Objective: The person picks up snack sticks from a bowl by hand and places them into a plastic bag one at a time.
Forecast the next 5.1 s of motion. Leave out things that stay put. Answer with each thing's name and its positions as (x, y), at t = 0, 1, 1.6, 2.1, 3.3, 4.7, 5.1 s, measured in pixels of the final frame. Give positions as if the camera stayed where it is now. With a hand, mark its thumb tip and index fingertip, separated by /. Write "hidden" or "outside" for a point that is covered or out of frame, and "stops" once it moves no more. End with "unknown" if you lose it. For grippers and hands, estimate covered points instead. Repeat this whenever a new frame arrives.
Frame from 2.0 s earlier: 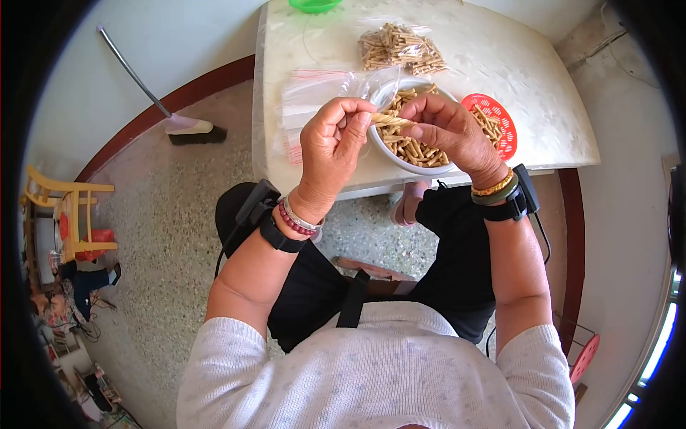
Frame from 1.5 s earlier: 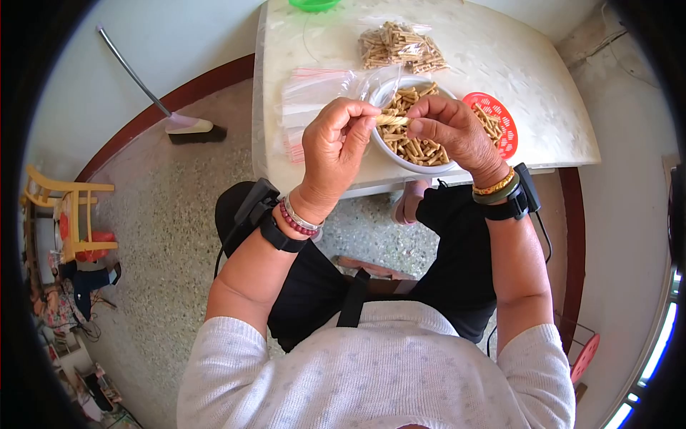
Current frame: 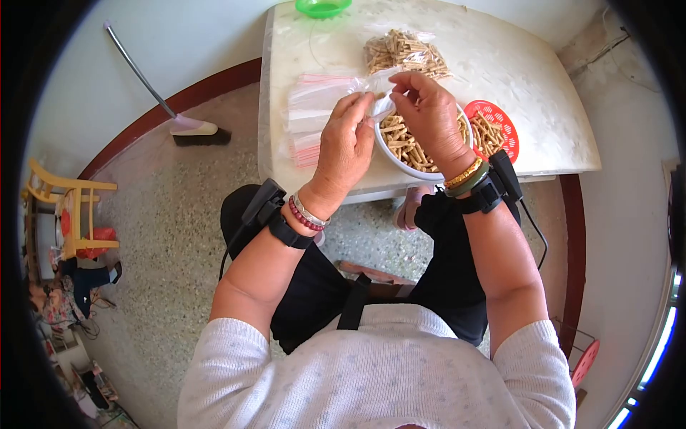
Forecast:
tan snack stick: hidden hidden hidden (412, 133) (406, 125) (408, 88) hidden
tan snack stick: hidden hidden hidden hidden (432, 120) (441, 98) (407, 93)
left hand: (368, 121)/(370, 97) (367, 127)/(379, 105) (397, 151)/(409, 136) (399, 134)/(403, 130) (391, 129)/(394, 123) (365, 111)/(371, 96) (365, 114)/(372, 93)
right hand: (396, 94)/(395, 83) (408, 135)/(407, 133) (428, 111)/(425, 111) (410, 140)/(409, 135) (415, 132)/(415, 127) (417, 99)/(422, 96) (392, 95)/(395, 84)

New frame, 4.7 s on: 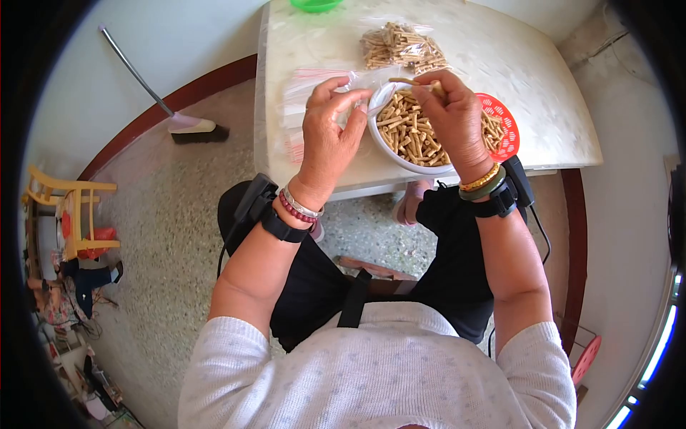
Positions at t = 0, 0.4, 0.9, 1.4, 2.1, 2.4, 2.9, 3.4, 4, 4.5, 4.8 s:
tan snack stick: (437, 90) (402, 86) (405, 95) (389, 113) (393, 90) (387, 86) hidden hidden hidden hidden hidden
left hand: (358, 105)/(364, 89) (359, 108)/(365, 86) (367, 110)/(368, 89) (379, 110)/(371, 109) (366, 105)/(366, 93) (357, 106)/(365, 88) (355, 110)/(358, 84) (360, 111)/(372, 92) (363, 117)/(380, 104) (379, 115)/(382, 106) (389, 122)/(382, 116)
right hand: (412, 91)/(417, 88) (386, 88)/(389, 77) (411, 104)/(406, 93) (394, 119)/(394, 108) (405, 96)/(408, 90) (397, 87)/(398, 79) (411, 79)/(406, 67) (420, 126)/(416, 119) (415, 118)/(416, 116) (429, 107)/(421, 99) (418, 116)/(411, 107)

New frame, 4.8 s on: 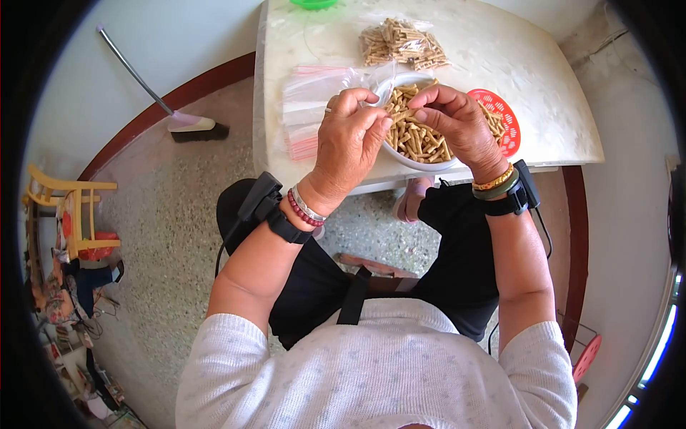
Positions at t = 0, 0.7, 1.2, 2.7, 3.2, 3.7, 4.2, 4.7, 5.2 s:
tan snack stick: (402, 115) (396, 114) (397, 87) hidden hidden hidden hidden hidden hidden
tan snack stick: hidden hidden hidden (411, 101) (397, 109) (391, 108) (386, 107) (380, 85) hidden
left hand: (388, 118)/(381, 112) (384, 122)/(379, 114) (364, 108)/(366, 96) (361, 107)/(363, 83) (381, 109)/(373, 108) (380, 110)/(370, 107) (376, 111)/(368, 105) (357, 100)/(350, 94) (354, 94)/(350, 94)
right hand: (417, 113)/(410, 104) (414, 117)/(407, 108) (408, 88)/(410, 81) (420, 104)/(417, 98) (406, 112)/(401, 101) (402, 114)/(396, 104) (398, 112)/(393, 101) (393, 90)/(396, 80) (415, 93)/(414, 86)

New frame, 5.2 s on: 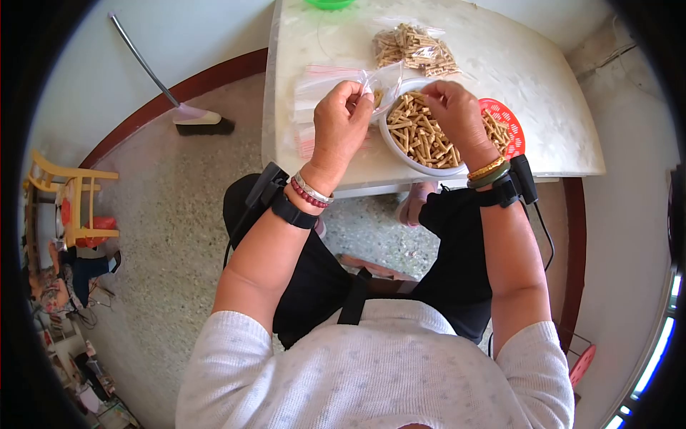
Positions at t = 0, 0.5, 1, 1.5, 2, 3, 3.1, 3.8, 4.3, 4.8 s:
tan snack stick: hidden hidden hidden (408, 116) (407, 111) (404, 111) (403, 110) (400, 85) hidden hidden
left hand: (370, 95)/(366, 95) (371, 97)/(367, 95) (387, 104)/(380, 92) (396, 109)/(383, 112) (395, 112)/(386, 106) (396, 110)/(387, 102) (396, 111)/(386, 103) (381, 104)/(379, 88) (371, 108)/(366, 81) (380, 118)/(390, 93)
right hand: (428, 98)/(427, 91) (410, 123)/(413, 122) (431, 108)/(438, 102) (414, 124)/(423, 110) (416, 124)/(424, 103) (415, 121)/(423, 110) (414, 121)/(421, 110) (416, 89)/(420, 80) (472, 95)/(470, 87) (467, 119)/(464, 113)

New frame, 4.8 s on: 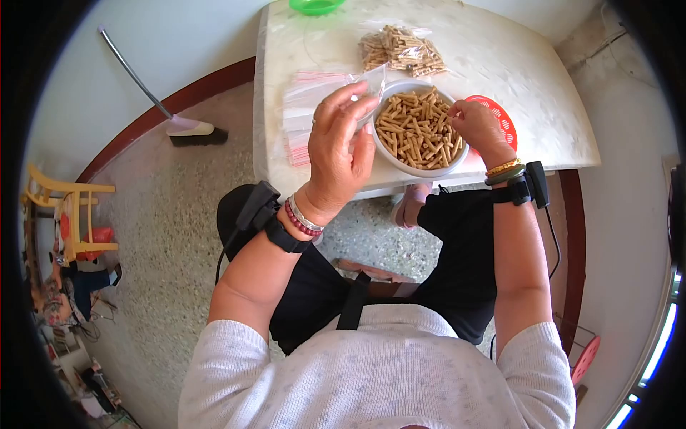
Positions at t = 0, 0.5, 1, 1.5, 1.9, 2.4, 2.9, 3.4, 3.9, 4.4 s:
clear zip plastic bag: (368, 86) (355, 91) (355, 91) (355, 91) (355, 91) (358, 86) (363, 91) (362, 93) (364, 91) (358, 88)
tan snack stick: hidden hidden (412, 118) (403, 123) (401, 124) (394, 92) hidden hidden hidden hidden
left hand: (363, 124)/(371, 99) (366, 126)/(380, 107) (394, 136)/(395, 122) (391, 132)/(386, 133) (387, 132)/(380, 133) (357, 111)/(359, 100) (352, 113)/(352, 87) (358, 116)/(360, 87) (358, 117)/(361, 89) (381, 120)/(374, 118)
right hand: (456, 118)/(453, 113) (431, 119)/(429, 114) (423, 113)/(414, 103) (413, 123)/(406, 112) (411, 122)/(406, 117) (407, 94)/(404, 90) (392, 85)/(389, 72) (452, 136)/(452, 131) (445, 121)/(444, 115) (424, 112)/(417, 105)

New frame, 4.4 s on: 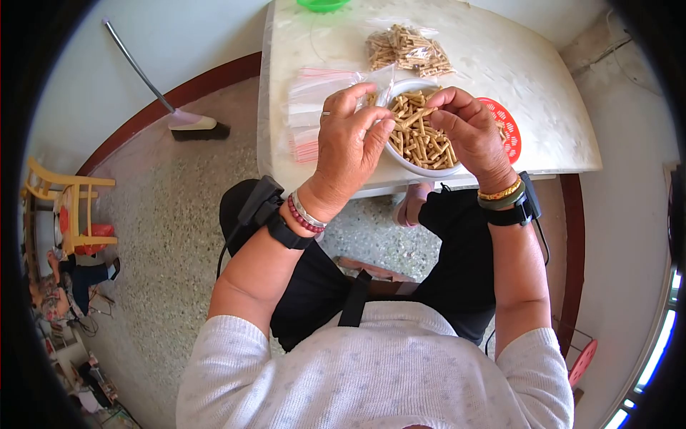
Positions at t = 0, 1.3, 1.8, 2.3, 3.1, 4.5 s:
tan snack stick: (414, 118) (401, 120) (384, 89) hidden hidden hidden
left hand: (391, 119)/(384, 116) (390, 127)/(383, 118) (362, 108)/(367, 92) (357, 109)/(359, 86) (366, 112)/(370, 88) (385, 125)/(388, 117)
right hand: (434, 113)/(427, 105) (423, 117)/(417, 111) (398, 93)/(399, 84) (480, 93)/(479, 87) (446, 107)/(446, 104) (420, 126)/(413, 114)

